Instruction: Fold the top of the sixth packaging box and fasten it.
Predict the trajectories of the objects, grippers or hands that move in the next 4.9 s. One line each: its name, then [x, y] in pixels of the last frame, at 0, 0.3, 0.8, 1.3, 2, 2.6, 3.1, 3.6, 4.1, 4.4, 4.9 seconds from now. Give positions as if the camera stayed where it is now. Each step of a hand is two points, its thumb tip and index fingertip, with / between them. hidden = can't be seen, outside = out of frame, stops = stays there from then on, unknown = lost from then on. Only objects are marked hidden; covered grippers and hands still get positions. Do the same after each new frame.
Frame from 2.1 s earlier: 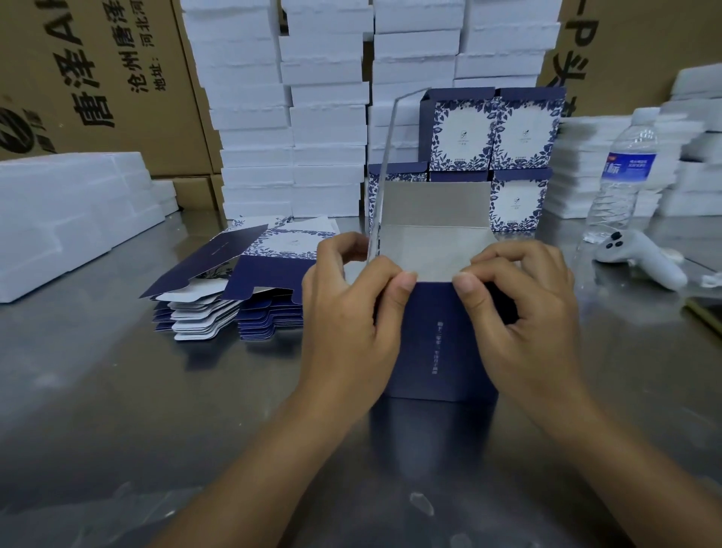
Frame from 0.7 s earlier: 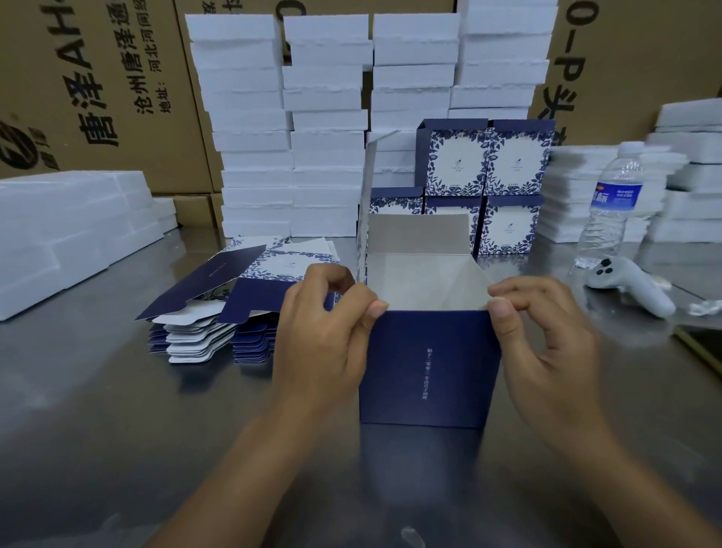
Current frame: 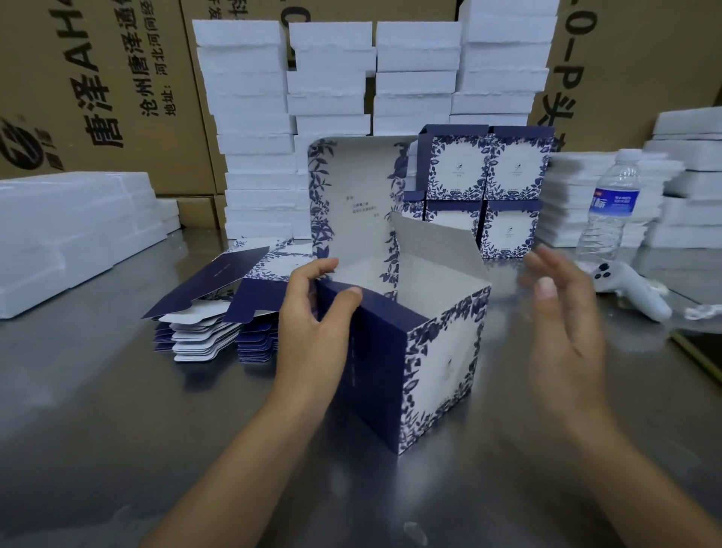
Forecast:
navy floral packaging box: [406, 339] [423, 347] [414, 351] [413, 350] [411, 343] [413, 350] [415, 350] [420, 351] [430, 358] [431, 360] [430, 366]
left hand: [355, 286]/[349, 259] [376, 302]/[377, 250] [355, 287]/[377, 259] [360, 289]/[368, 245] [352, 295]/[368, 249] [358, 297]/[377, 253] [361, 301]/[377, 268] [368, 284]/[362, 241] [366, 280]/[368, 274] [384, 275]/[385, 267] [395, 273]/[401, 282]
right hand: [538, 276]/[530, 251] [497, 292]/[491, 306] [456, 301]/[451, 328] [463, 302]/[506, 314] [444, 278]/[467, 289] [454, 270]/[480, 273] [454, 258]/[475, 270] [462, 261]/[461, 270] [434, 268]/[428, 266] [399, 260]/[409, 275] [403, 266]/[409, 273]

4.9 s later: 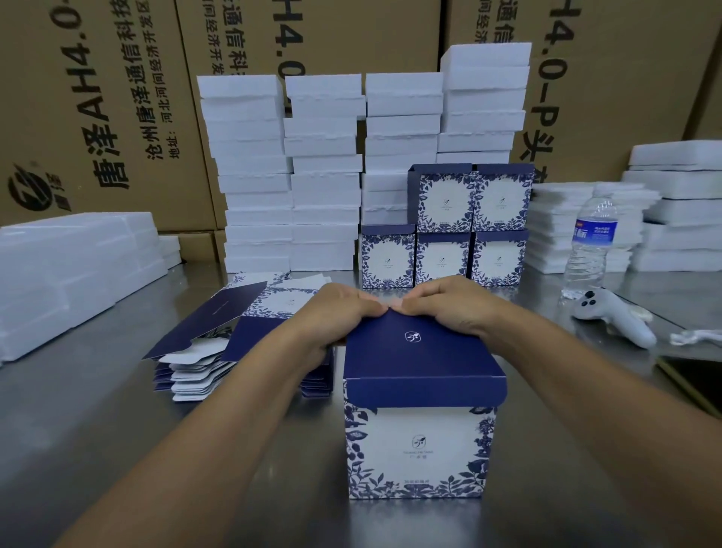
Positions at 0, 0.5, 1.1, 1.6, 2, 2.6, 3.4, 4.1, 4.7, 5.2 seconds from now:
navy floral packaging box: [420, 401] [421, 400] [427, 406] [429, 406] [427, 407] [429, 408] [410, 353] stops
left hand: [384, 311]/[389, 320] [384, 307]/[389, 319] [372, 305]/[372, 323] [363, 301]/[356, 328] [363, 303]/[362, 323] [360, 297]/[360, 324] [409, 323]/[410, 315] [397, 325]/[396, 320] [392, 326]/[396, 321] [376, 323]/[389, 317]
right hand: [391, 305]/[397, 311] [397, 305]/[407, 315] [421, 307]/[418, 320] [434, 301]/[439, 324] [438, 294]/[432, 317] [444, 314]/[438, 292] [416, 324]/[413, 313] [425, 325]/[423, 311] [441, 318]/[440, 314] [456, 315]/[442, 314]

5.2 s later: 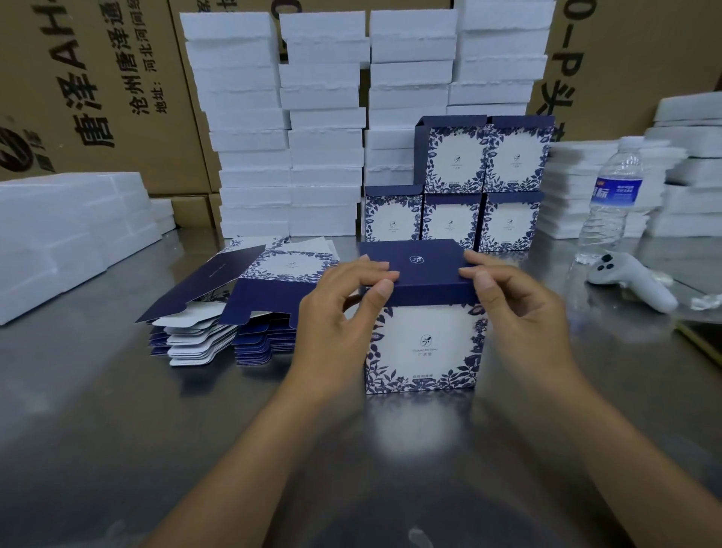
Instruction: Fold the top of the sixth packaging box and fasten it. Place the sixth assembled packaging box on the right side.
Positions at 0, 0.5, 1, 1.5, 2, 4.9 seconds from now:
navy floral packaging box: [422, 315] [423, 316] [425, 314] [436, 300] [428, 165] [397, 154]
left hand: [386, 282]/[401, 275] [380, 282]/[398, 267] [393, 306]/[392, 258] [396, 309]/[390, 275] [382, 323]/[379, 354] unknown
right hand: [474, 274]/[460, 272] [485, 279]/[475, 275] [433, 320]/[462, 257] [395, 334]/[456, 249] [387, 189]/[437, 121] unknown

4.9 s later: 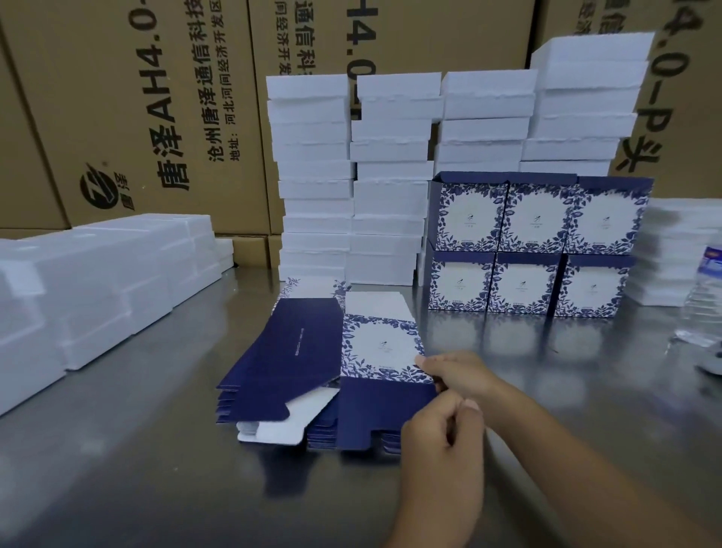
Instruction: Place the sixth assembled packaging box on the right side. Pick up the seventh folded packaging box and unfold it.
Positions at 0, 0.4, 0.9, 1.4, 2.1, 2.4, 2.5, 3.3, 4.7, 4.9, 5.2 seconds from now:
navy floral packaging box: hidden [431, 333] [520, 377] [499, 364] [500, 380] [511, 402] [514, 402] [507, 441] [535, 447] [526, 431] [574, 447]

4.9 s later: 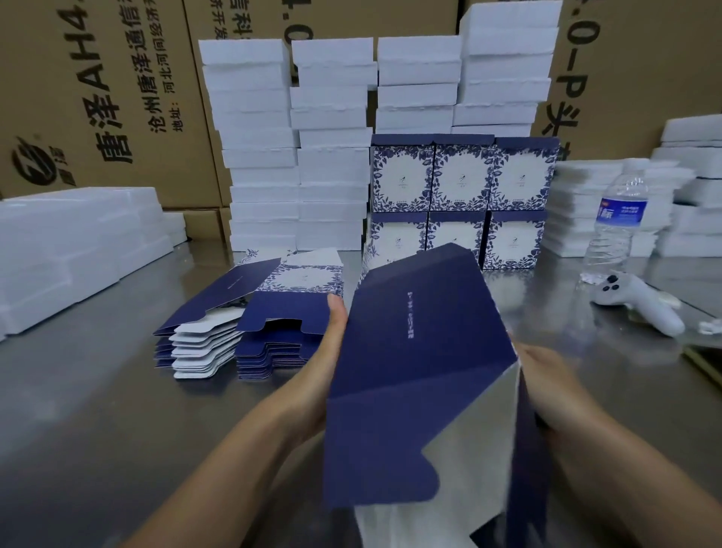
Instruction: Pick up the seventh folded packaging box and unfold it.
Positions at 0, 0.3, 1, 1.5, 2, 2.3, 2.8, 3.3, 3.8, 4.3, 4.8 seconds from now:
navy floral packaging box: [434, 356] [471, 364] [424, 389] [441, 376] [425, 363] [433, 352] [420, 336] [417, 316] [421, 308] [419, 303] [410, 325]
left hand: [329, 298]/[373, 309] [392, 312]/[374, 309] [359, 334]/[322, 306] [330, 309]/[331, 349] [312, 306]/[307, 342] [321, 308]/[320, 341] [307, 302]/[323, 326] [307, 307]/[314, 338] [322, 313]/[329, 344] [325, 310]/[340, 324] [363, 343]/[370, 326]

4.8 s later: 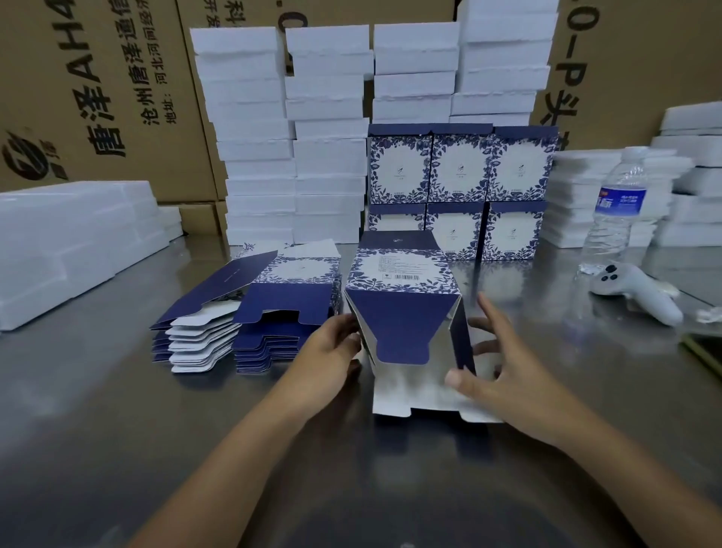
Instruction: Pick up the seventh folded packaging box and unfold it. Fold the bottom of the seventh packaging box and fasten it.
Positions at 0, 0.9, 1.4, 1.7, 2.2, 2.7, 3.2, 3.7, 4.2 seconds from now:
navy floral packaging box: [408, 316] [409, 311] [416, 310] [419, 306] [422, 301] [425, 301] [416, 301] [408, 301] [423, 310]
left hand: [362, 335]/[368, 318] [381, 324]/[362, 282] [369, 334]/[367, 314] [395, 352]/[388, 350] [406, 350]/[392, 345] [421, 358]/[404, 349] [423, 364]/[411, 358] [416, 359]/[393, 346] [382, 327]/[351, 271]
right hand: [445, 372]/[473, 288] [491, 311]/[461, 334] [453, 336]/[466, 394] [468, 331]/[476, 373] [452, 345]/[467, 372] [439, 351]/[451, 376] [424, 356]/[438, 388] [444, 323]/[448, 363] [446, 338]/[470, 290]

